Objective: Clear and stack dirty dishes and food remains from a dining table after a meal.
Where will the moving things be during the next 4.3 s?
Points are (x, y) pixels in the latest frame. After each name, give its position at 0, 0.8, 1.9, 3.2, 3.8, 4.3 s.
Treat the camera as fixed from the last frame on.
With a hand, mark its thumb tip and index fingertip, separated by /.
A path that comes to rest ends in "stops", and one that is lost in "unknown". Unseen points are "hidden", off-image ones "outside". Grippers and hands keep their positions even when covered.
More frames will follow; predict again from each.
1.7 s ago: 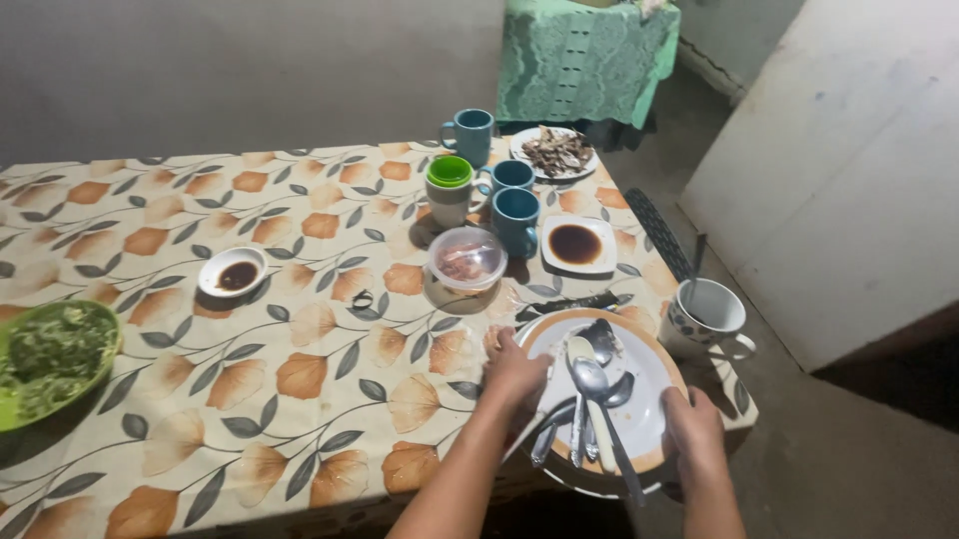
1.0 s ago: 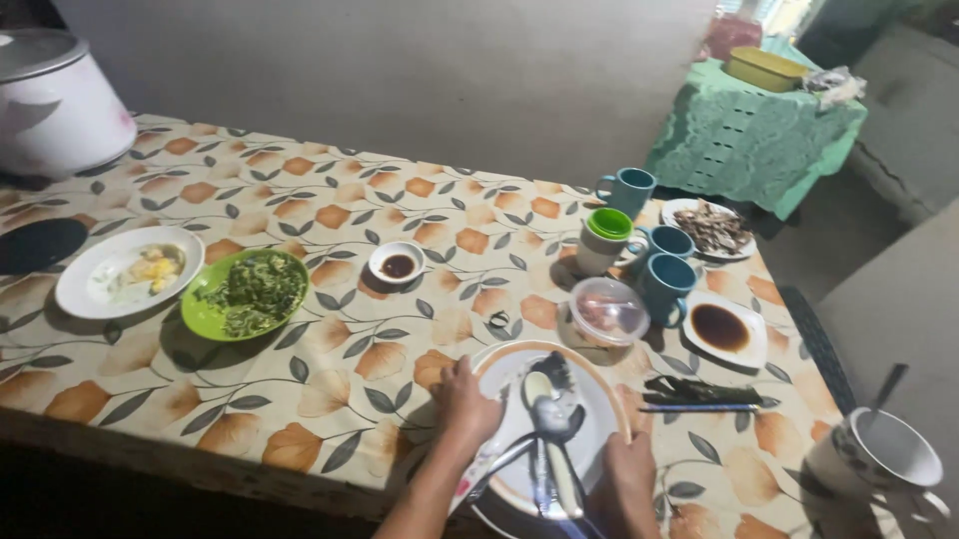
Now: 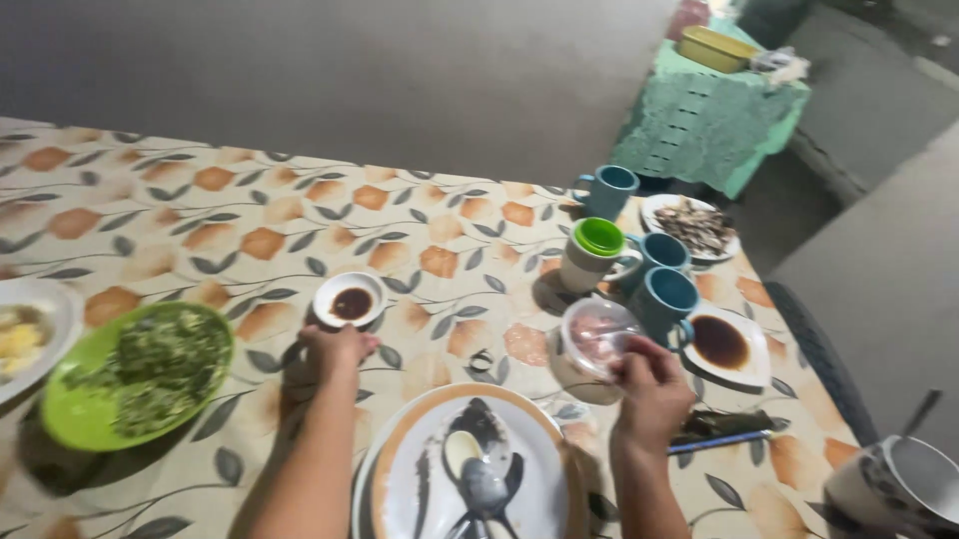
small round white sauce bowl: (349, 301) (414, 302) (605, 308) (506, 447) (504, 462) (523, 476)
square white sauce dish: (724, 344) (721, 343) (738, 349) (589, 442) (623, 428) (581, 403)
left hand: (349, 329)/(325, 326) (400, 323)/(385, 312) (580, 319)/(567, 307) (470, 460)/(466, 421) (474, 476)/(466, 439) (493, 487)/(485, 443)
right hand: (638, 357)/(637, 342) (768, 380)/(771, 382) (783, 394)/(781, 396) (656, 496)/(651, 483) (692, 488)/(686, 475) (650, 459)/(643, 444)

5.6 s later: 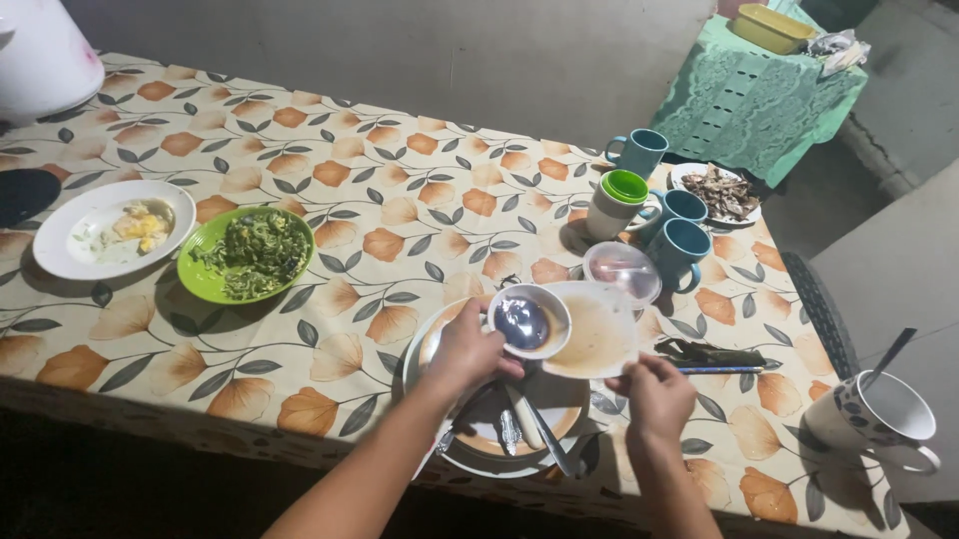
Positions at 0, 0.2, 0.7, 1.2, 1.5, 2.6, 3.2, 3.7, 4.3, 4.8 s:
bunch of spoons and utensils: (515, 412) (515, 412) (515, 412) (491, 370) (479, 331) (472, 317) (482, 320) (486, 313) (511, 287) (543, 302)
small round white sauce bowl: (527, 320) (542, 327) (577, 336) (594, 352) (574, 360) (518, 354) (524, 358) (528, 359) (534, 356) (549, 354)
square white sauce dish: (587, 331) (568, 343) (579, 345) (597, 359) (575, 367) (527, 364) (522, 369) (522, 370) (532, 369) (548, 365)
left hand: (498, 339)/(498, 308) (512, 341)/(510, 314) (510, 317)/(469, 284) (491, 387)/(474, 310) (464, 357)/(438, 291) (453, 338)/(429, 279) (485, 343)/(456, 272) (482, 333)/(468, 290) (504, 303)/(503, 274) (504, 266)/(504, 249)
right hand: (632, 367)/(634, 355) (606, 373)/(609, 365) (627, 384)/(629, 374) (650, 393)/(648, 385) (626, 398)/(624, 390) (583, 370)/(578, 375) (560, 347)/(561, 345) (563, 348)/(561, 344) (562, 344)/(561, 341) (591, 324)/(585, 319)

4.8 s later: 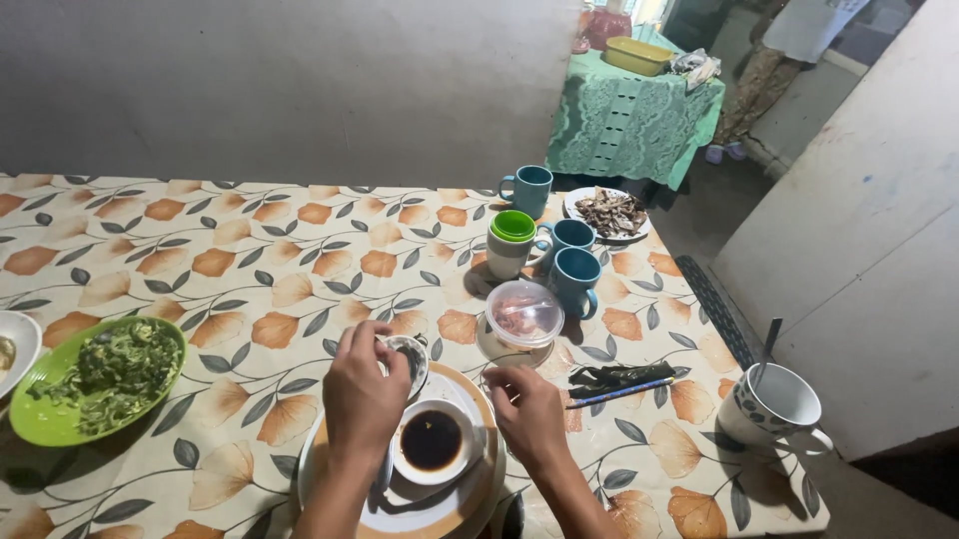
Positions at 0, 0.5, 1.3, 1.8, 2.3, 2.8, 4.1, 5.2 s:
dark green leaf wrapper: (620, 377) (620, 377) (603, 385) (619, 335) (513, 407) (386, 431) outside outside
clear lidded plastic container: (523, 316) (523, 316) (523, 316) (523, 316) (523, 316) (534, 312) (192, 269) outside
left hand: (384, 348)/(383, 328) (440, 408)/(434, 366) (469, 504)/(476, 466) (544, 492)/(546, 459) (537, 411)/(522, 427) (403, 424)/(408, 420) outside outside
right hand: (494, 384)/(488, 379) (587, 380)/(581, 371) (649, 377)/(634, 363) (629, 376)/(626, 354) (556, 433)/(555, 412) (541, 315)/(546, 337) (205, 288)/(234, 286) (9, 272)/(21, 287)

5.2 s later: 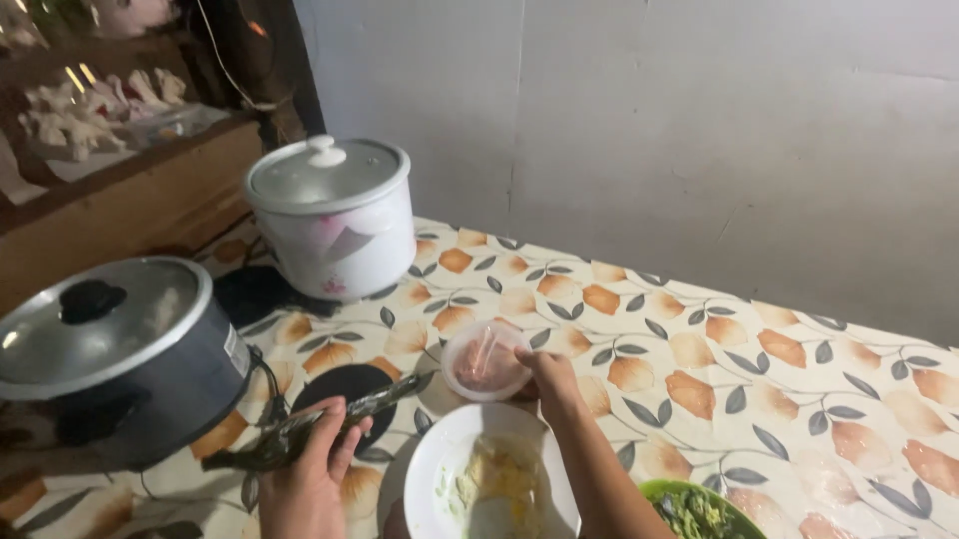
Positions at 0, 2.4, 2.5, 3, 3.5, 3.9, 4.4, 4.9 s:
dark green leaf wrapper: (315, 424) outside outside outside outside stops
clear lidded plastic container: (487, 361) (499, 340) stops
green plate of vegetables: (697, 517) (622, 410) (650, 387) stops
left hand: (335, 411)/(338, 407) outside outside outside outside outside unknown
right hand: (522, 348)/(518, 362) (615, 512)/(626, 487) outside/(670, 507) outside outside unknown

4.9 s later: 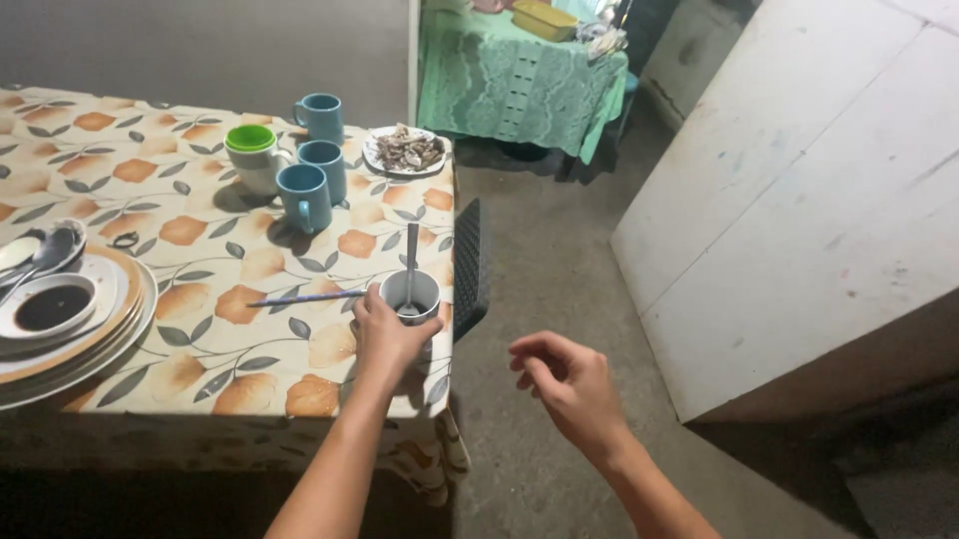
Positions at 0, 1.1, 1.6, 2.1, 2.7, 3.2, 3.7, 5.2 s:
white patterned mug: (409, 302) (409, 312) (323, 284) (288, 260) (217, 412) (200, 432) (183, 451) (162, 150)
metal spoon: (411, 262) (397, 266) (349, 264) (308, 262) (33, 226) (14, 271) (2, 272) (2, 272)
left hand: (440, 324)/(371, 286) (398, 325)/(361, 287) (308, 303)/(254, 279) (320, 272)/(190, 251) (215, 435)/(172, 452) unknown
right hand: (529, 359)/(512, 353) (397, 265)/(392, 262) unknown

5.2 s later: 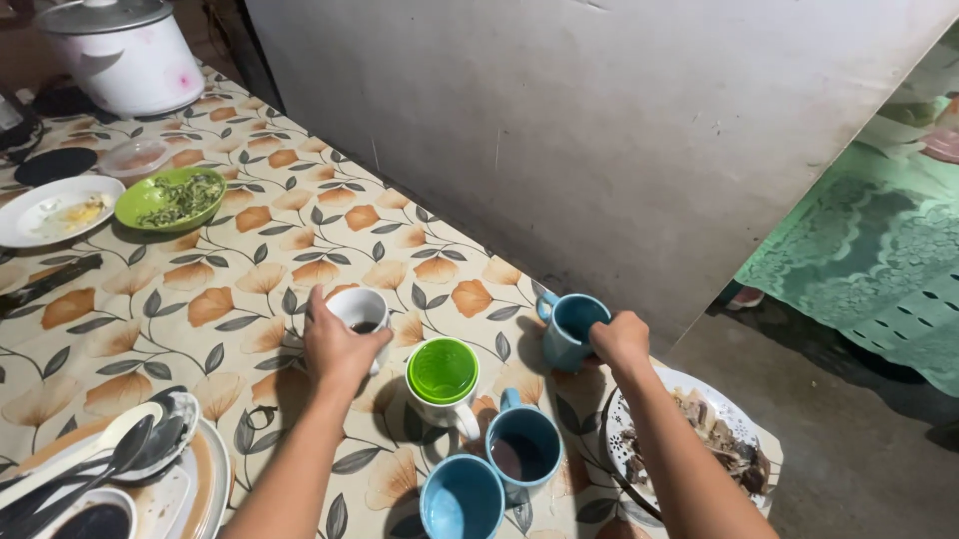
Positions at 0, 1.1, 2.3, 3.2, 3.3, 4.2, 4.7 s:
white patterned mug: (358, 322) (201, 277) (218, 281) stops
blue mug: (575, 329) (541, 370) (609, 388) (547, 526) outside (545, 535) outside
white mug with green cup inside: (444, 380) (444, 380) (472, 390) (463, 406) (459, 408) (461, 408) (466, 390)
left hand: (389, 332)/(316, 287) (236, 270)/(142, 261) (462, 431)/(498, 365) (437, 424)/(454, 360) (416, 434)/(423, 376) (460, 423)/(454, 376) (446, 386)/(438, 370)
right hand: (604, 331)/(599, 337) (570, 364)/(559, 349) (652, 385)/(643, 367) (556, 490)/(568, 470) (541, 457)/(556, 433) (531, 485)/(501, 482) (537, 512)/(515, 510)

